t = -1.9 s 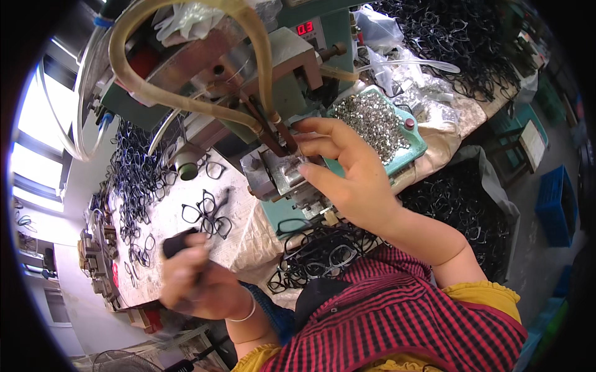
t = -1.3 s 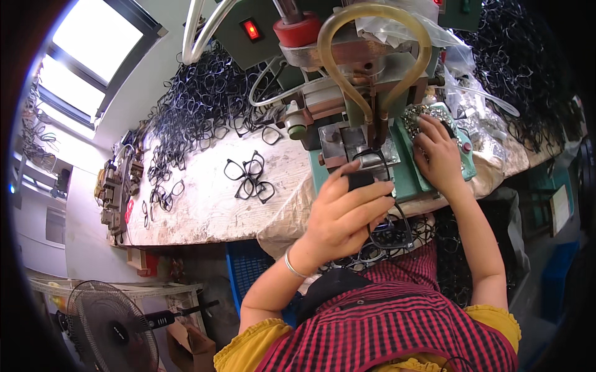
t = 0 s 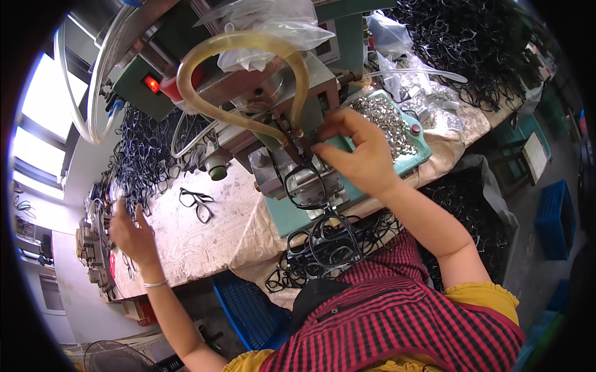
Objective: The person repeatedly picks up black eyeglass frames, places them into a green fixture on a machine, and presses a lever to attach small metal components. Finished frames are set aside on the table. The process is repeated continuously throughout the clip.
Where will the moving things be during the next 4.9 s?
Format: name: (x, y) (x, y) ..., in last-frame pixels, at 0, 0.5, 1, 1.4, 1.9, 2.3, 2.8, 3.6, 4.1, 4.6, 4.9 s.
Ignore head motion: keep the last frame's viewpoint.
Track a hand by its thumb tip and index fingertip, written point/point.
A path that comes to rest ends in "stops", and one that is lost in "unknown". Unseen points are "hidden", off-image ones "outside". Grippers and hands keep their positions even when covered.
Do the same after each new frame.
black eyeglass frame: (121, 216) (181, 236) (324, 217) (322, 212) (322, 212) (322, 212) (322, 212) hidden hidden hidden hidden
black eyeglass frame: (197, 205) (197, 205) (197, 205) (197, 205) (202, 215) (210, 202) (209, 243) (321, 212) stops
black eyeglass frame: hidden (220, 178) (220, 178) (220, 178) (220, 178) (220, 178) (220, 178) (220, 178) (220, 178) (195, 168) (216, 183)
left hand: (134, 207)/(126, 202) (182, 232)/(184, 220) (322, 222)/(327, 213) (184, 258)/(171, 250) (197, 220)/(196, 207) (210, 206)/(213, 200) (209, 244)/(204, 237) (328, 238)/(317, 221) (240, 204)/(239, 188) (203, 170)/(202, 172) (217, 190)/(215, 182)
right hand: (325, 148)/(324, 128) (312, 166)/(311, 130) (363, 131)/(363, 123) (391, 130)/(387, 123) (392, 131)/(391, 124) (339, 150)/(337, 133) (311, 163)/(313, 131) (374, 126)/(373, 120) (380, 109)/(379, 105) (347, 147)/(345, 133) (317, 156)/(320, 127)

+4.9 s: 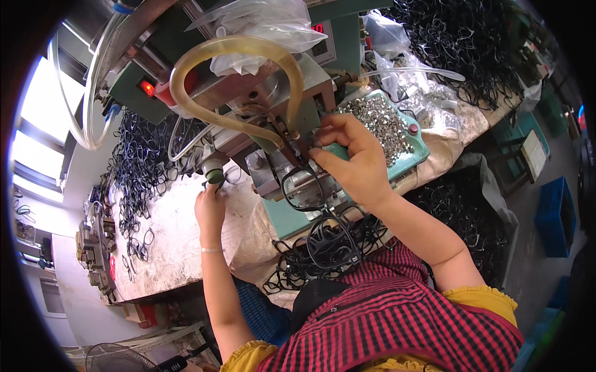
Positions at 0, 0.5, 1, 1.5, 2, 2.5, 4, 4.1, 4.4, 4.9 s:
black eyeglass frame: (214, 184) (303, 235) (324, 211) (321, 245) stops
black eyeglass frame: (226, 177) (226, 177) (226, 177) (226, 177) (216, 181) (223, 209) (191, 184) (177, 184) (261, 235) (321, 214)
left hand: (216, 192)/(214, 183) (292, 231)/(299, 225) (329, 222)/(328, 212) (204, 201)/(195, 185) (216, 165)/(216, 165) (217, 198)/(220, 197) (181, 200)/(185, 185) (182, 187)/(185, 175) (282, 223)/(279, 218) (333, 225)/(329, 210)
right hand: (315, 156)/(318, 127) (334, 154)/(330, 131) (361, 144)/(359, 134) (384, 132)/(383, 127) (411, 155)/(412, 147) (314, 154)/(318, 127) (305, 159)/(312, 116) (303, 160)/(311, 114) (323, 171)/(317, 125) (355, 136)/(353, 126)

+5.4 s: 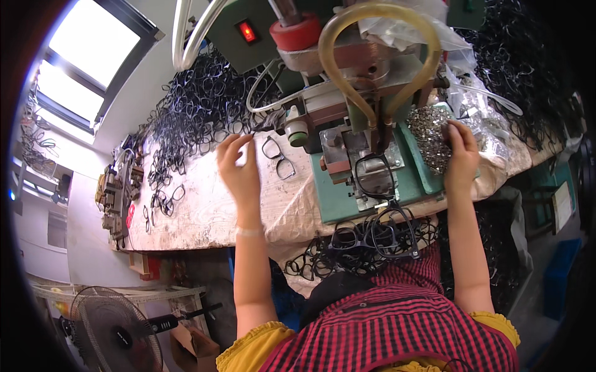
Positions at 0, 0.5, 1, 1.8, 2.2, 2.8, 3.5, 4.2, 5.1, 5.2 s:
black eyeglass frame: (278, 158) (258, 157) (262, 160) (289, 136) (353, 210) (395, 202) (394, 201) (394, 201) hidden hidden
black eyeglass frame: hidden hidden hidden hidden hidden hidden (249, 142) (258, 179) (393, 203) (392, 202)
left hand: (250, 145)/(247, 138) (263, 163)/(262, 154) (266, 149)/(262, 151) (295, 140)/(297, 127) (373, 206)/(375, 196) (367, 215)/(368, 202) (247, 128)/(247, 127) (264, 163)/(243, 144) (392, 182)/(404, 198) (391, 180)/(405, 202)
right hand: (453, 129)/(450, 122) (475, 179)/(477, 173) (394, 148)/(402, 123) (383, 151)/(396, 114) (413, 160)/(414, 111) (453, 146)/(456, 142) (455, 149)/(457, 141) (395, 145)/(410, 109) (429, 147)/(431, 142) (430, 143)/(431, 137)

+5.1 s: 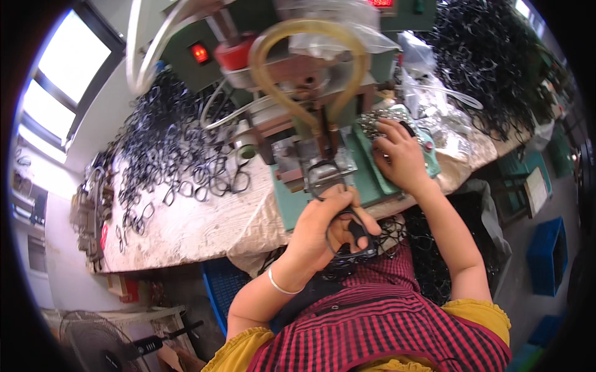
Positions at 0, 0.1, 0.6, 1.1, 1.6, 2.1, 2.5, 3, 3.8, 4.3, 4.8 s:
black eyeglass frame: (230, 183) (230, 183) (234, 183) (236, 184) (235, 190) (342, 214) (341, 209) (338, 209) (338, 209) (338, 209) hidden
black eyeglass frame: hidden hidden hidden hidden hidden hidden hidden hidden (235, 207) (223, 185) (337, 211)
left hand: (341, 189)/(354, 203) (339, 187)/(357, 206) (240, 131)/(202, 117) (247, 187)/(243, 185) (244, 200)/(239, 198) (332, 224)/(341, 221) (333, 221)/(345, 215) (189, 174)/(178, 178) (225, 187)/(224, 185) (203, 173)/(220, 165) (347, 224)/(348, 209)
right hand: (382, 150)/(383, 144) (382, 146)/(382, 140) (393, 138)/(390, 131) (399, 160)/(397, 153) (335, 154)/(341, 122) (379, 150)/(381, 135) (380, 151)/(379, 145) (391, 129)/(390, 122) (345, 149)/(350, 127) (335, 165)/(342, 127) (389, 152)/(390, 146)

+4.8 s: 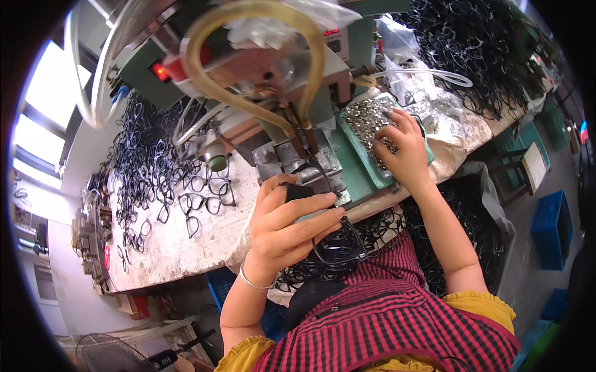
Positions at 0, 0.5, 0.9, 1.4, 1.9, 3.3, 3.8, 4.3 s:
black eyeglass frame: (190, 215) (190, 215) (192, 203) (220, 194) (215, 257) (328, 211) (328, 211) hidden
black eyeglass frame: hidden hidden hidden (190, 217) hidden (193, 205) (216, 197) (178, 181)
left hand: (338, 226)/(337, 211) (154, 217)/(149, 212) (199, 213)/(196, 201) (226, 197)/(226, 194) (222, 260)/(208, 257) (201, 205)/(200, 209) (212, 196)/(217, 197) (189, 183)/(183, 169)
right hand: (379, 143)/(380, 136) (390, 126)/(390, 120) (411, 144)/(412, 138) (330, 145)/(332, 121) (319, 163)/(327, 120) (406, 141)/(404, 135) (334, 148)/(334, 126) (315, 162)/(318, 119)

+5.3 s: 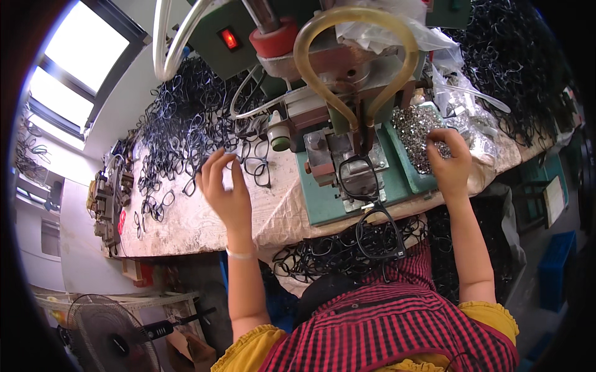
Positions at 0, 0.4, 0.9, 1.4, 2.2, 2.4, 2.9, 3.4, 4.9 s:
black eyeglass frame: (260, 167) (246, 154) (258, 173) (245, 230) (371, 206) (371, 206) (371, 206) (371, 206) hidden
black eyeglass frame: hidden hidden hidden (252, 163) (252, 163) (252, 163) (242, 186) (250, 204) (369, 202)
left hand: (236, 162)/(236, 158) (259, 154)/(257, 151) (257, 168)/(262, 168) (227, 262)/(223, 240) (337, 237)/(334, 221) (230, 192)/(221, 181) (241, 195)/(243, 184) (245, 192)/(254, 195) (239, 144)/(233, 146)
right hand: (433, 144)/(432, 136) (441, 156)/(443, 150) (377, 147)/(379, 131) (367, 157)/(377, 121) (409, 137)/(407, 133) (454, 143)/(452, 139) (448, 157)/(449, 149) (373, 151)/(386, 116) (419, 128)/(417, 121)

